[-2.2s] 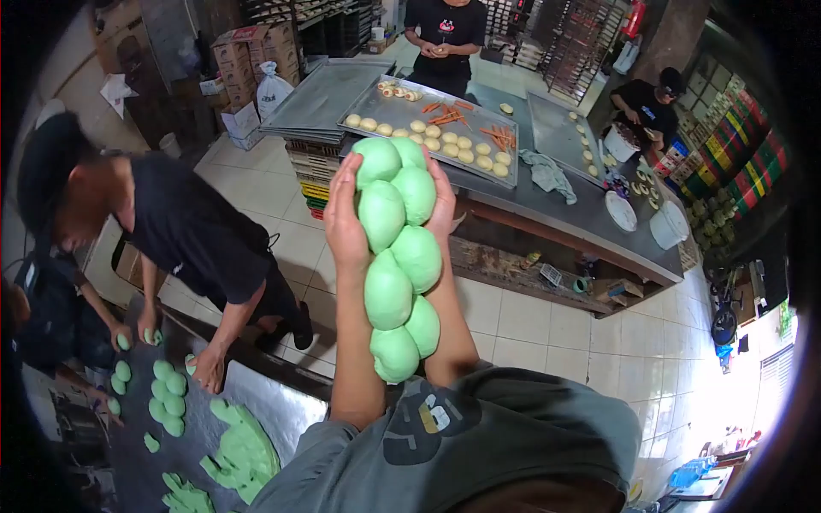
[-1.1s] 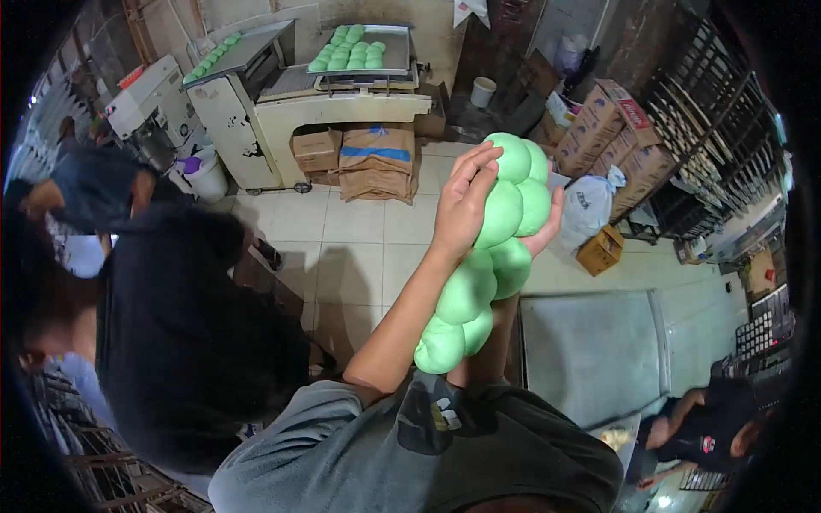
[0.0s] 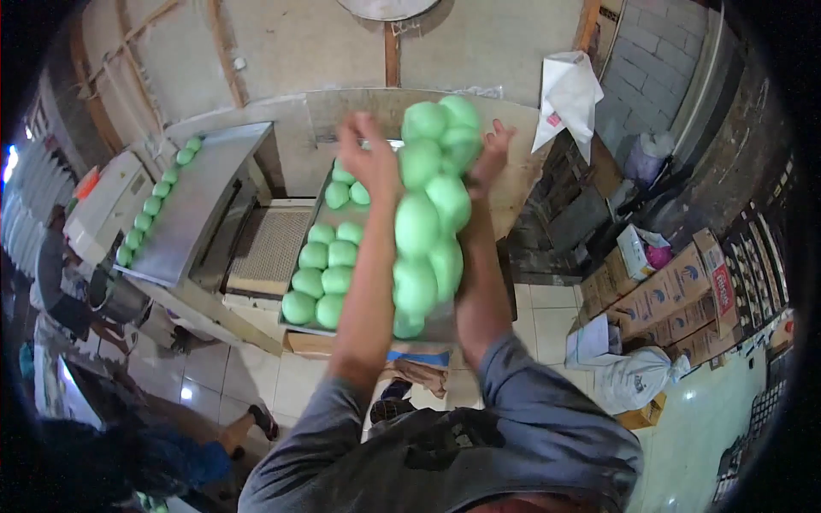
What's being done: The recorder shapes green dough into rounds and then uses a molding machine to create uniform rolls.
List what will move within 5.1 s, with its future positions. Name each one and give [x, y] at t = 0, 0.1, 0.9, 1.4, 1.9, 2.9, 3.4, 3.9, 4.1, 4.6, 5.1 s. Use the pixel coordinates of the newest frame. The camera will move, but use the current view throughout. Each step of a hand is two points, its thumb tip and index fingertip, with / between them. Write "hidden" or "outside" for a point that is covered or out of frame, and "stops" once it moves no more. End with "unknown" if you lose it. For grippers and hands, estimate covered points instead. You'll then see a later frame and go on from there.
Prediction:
bunch of green dough balls: [430, 212] [415, 176] hidden hidden hidden hidden hidden hidden hidden hidden hidden
left hand: [363, 117]/[358, 115] [317, 108]/[305, 109] [576, 474]/[573, 475] unknown
right hand: [506, 128]/[485, 116] [487, 135]/[484, 135] [497, 507]/[494, 506] outside outside unknown

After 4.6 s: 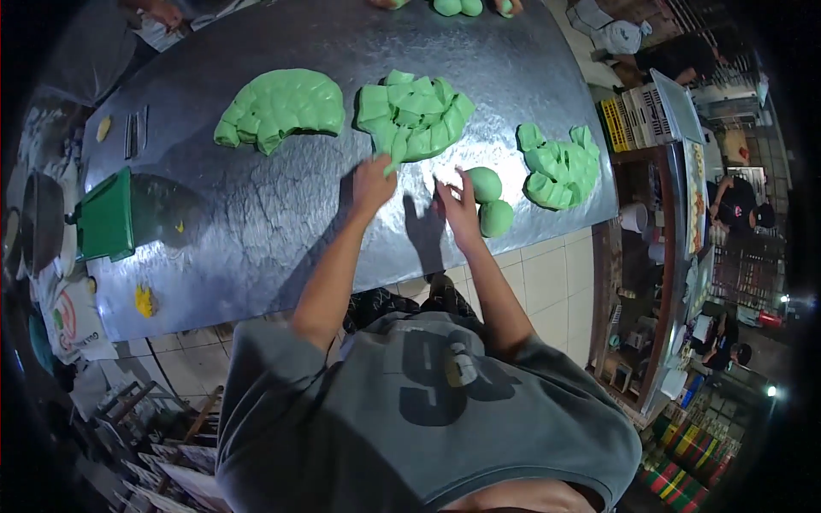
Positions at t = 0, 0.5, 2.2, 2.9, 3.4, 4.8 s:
green dough portion: [385, 147] [317, 250] [298, 219] [303, 251] [319, 253] [310, 239]
green dough portion: hidden [457, 206] [401, 184] [396, 236] [403, 212] [400, 214]
left hand: [391, 172]/[388, 164] [319, 280]/[300, 268] [313, 224]/[289, 218] [318, 241]/[303, 243] [319, 231]/[309, 242] [323, 238]/[299, 228]
right hand: [441, 187]/[452, 173] [454, 230]/[463, 222] [384, 211]/[402, 192] [400, 214]/[409, 215] [396, 197]/[413, 202] [393, 225]/[402, 196]

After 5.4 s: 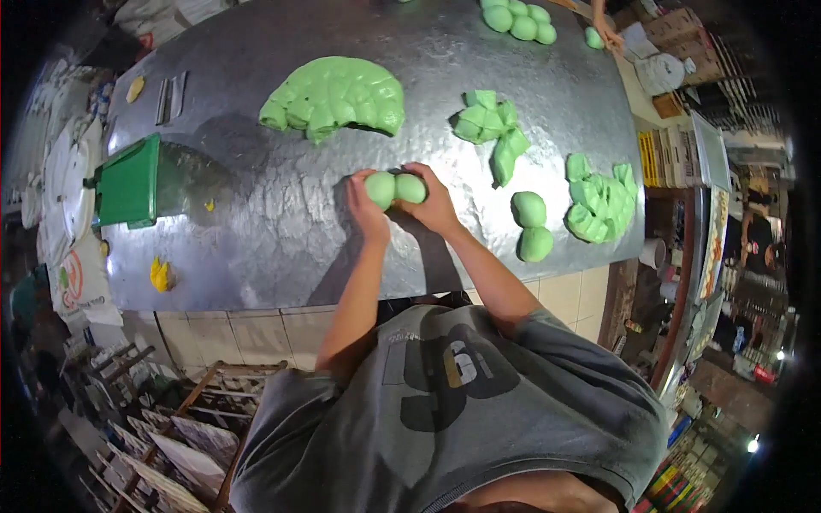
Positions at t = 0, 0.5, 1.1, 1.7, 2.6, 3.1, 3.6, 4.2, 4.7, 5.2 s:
green dough portion: [380, 190] [508, 217] stops
green dough portion: [410, 189] [533, 217] [524, 232] [515, 248] stops
green dough portion: hidden [499, 129] [485, 119] [299, 270] [312, 415] [315, 224] [338, 259] [325, 270] stops
green dough portion: [508, 154] [508, 154] [492, 218] [477, 189] [442, 226] [437, 195] [427, 236] [428, 252] [422, 251] [406, 249]
left hand: [359, 180]/[373, 173] [397, 193]/[409, 169] [476, 152]/[477, 140] [329, 269]/[322, 268] [302, 390]/[288, 388] [344, 216]/[331, 196] [353, 250]/[342, 251] [346, 249]/[328, 248] [322, 243]/[310, 248] [325, 243]/[317, 251]
right hand: [398, 204]/[410, 171] [512, 228]/[543, 205] [495, 224]/[498, 196] [471, 201]/[483, 178] [425, 193]/[454, 166] [423, 202]/[440, 187] [408, 252]/[429, 244] [406, 245]/[421, 243] [421, 240]/[432, 238] [406, 239]/[415, 237]

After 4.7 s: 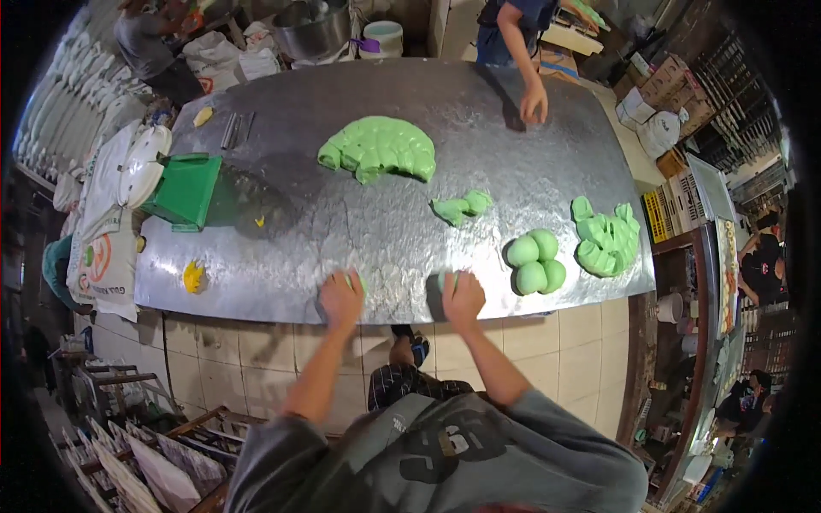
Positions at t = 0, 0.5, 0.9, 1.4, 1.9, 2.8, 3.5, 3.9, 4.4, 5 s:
green dough portion: [351, 285] [356, 287] [355, 285] [353, 230] [344, 258] [513, 255] [497, 257] stops
green dough portion: [448, 282] [433, 281] [429, 270] [401, 233] [420, 255] [513, 282] [505, 283] stops
green dough portion: hidden hidden hidden hidden [368, 170] [368, 170] [373, 171] [327, 241] [320, 262] [345, 246]
green dough portion: [460, 206] [460, 206] [460, 206] [460, 206] [460, 206] [460, 206] [464, 229] [457, 259] [438, 246] [429, 239]
left hand: [357, 271]/[345, 277] [361, 268]/[351, 277] [367, 268]/[356, 276] [364, 224]/[350, 215] [358, 258]/[338, 241] [395, 187]/[410, 171] [397, 184]/[383, 170] [331, 260]/[324, 262] [341, 279]/[330, 257] [361, 251]/[347, 257]
right hand: [447, 270]/[456, 270] [434, 269]/[441, 271] [417, 248]/[426, 248] [396, 229]/[403, 216] [411, 258]/[421, 233] [505, 275]/[534, 266] [464, 242]/[468, 227] [456, 276]/[459, 256] [430, 257]/[442, 243] [416, 252]/[433, 254]

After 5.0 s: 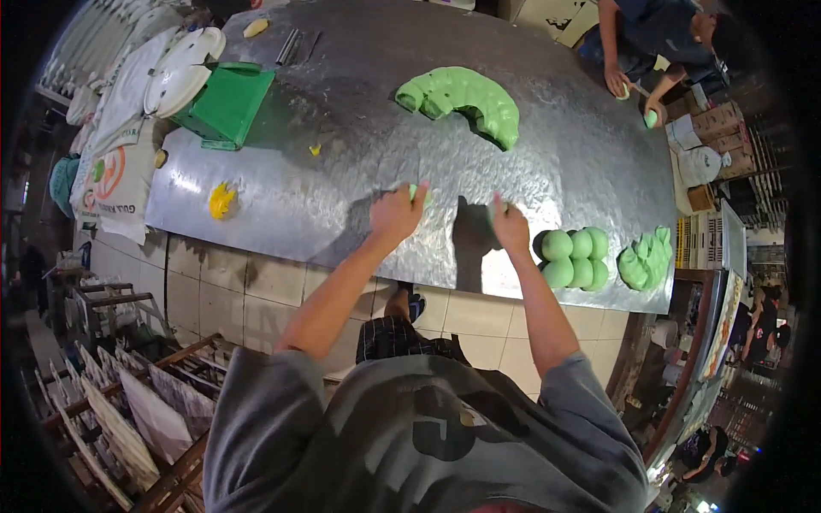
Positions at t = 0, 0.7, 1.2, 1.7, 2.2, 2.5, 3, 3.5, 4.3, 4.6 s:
green dough portion: [413, 196] [415, 217] [404, 252] [399, 207] [408, 216] [418, 167] [402, 232] [426, 172] [528, 239] [528, 239]
green dough portion: [500, 210] [490, 225] [475, 261] [496, 220] [482, 218] [478, 176] [487, 241] [480, 187] [528, 271] [528, 271]
left hand: [429, 205]/[410, 208] [426, 214]/[412, 219] [424, 236]/[410, 245] [412, 189]/[397, 193] [424, 213]/[422, 190] [429, 150]/[418, 135] [412, 234]/[392, 210] [452, 161]/[433, 148] [408, 136]/[405, 121] [412, 103]/[420, 80]
right hand: [483, 219]/[497, 225] [479, 220]/[488, 224] [458, 238]/[468, 245] [490, 208]/[499, 213] [486, 204]/[489, 204] [480, 162]/[490, 159] [480, 248]/[501, 229] [466, 185]/[494, 167] [491, 212]/[515, 193] [426, 110]/[452, 102]

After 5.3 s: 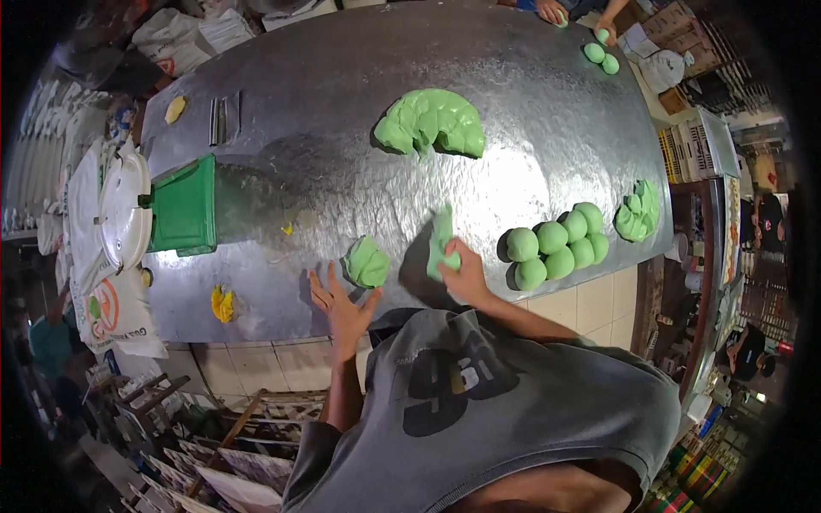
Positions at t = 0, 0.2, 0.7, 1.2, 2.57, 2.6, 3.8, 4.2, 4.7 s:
green dough portion: [367, 262] [370, 260] [365, 241] [380, 275] [388, 294] [382, 294] [382, 214] [409, 273] [393, 184]
green dough portion: [443, 244] [442, 306] [465, 227] [455, 256] [438, 289] [444, 279] [433, 207] [452, 273] [437, 181]
left hand: [369, 289]/[336, 269] [396, 286]/[365, 257] [378, 236]/[355, 227] [411, 265]/[390, 271] [380, 272]/[375, 284] [373, 272]/[374, 281] [391, 203]/[375, 200] [420, 281]/[395, 264] [406, 181]/[393, 171]
right hand: [439, 265]/[447, 256] [448, 314]/[455, 301] [447, 252]/[468, 223] [432, 254]/[443, 254] [429, 274]/[439, 285] [439, 270]/[449, 277] [434, 185]/[439, 176] [453, 281]/[465, 254] [428, 180]/[437, 168]

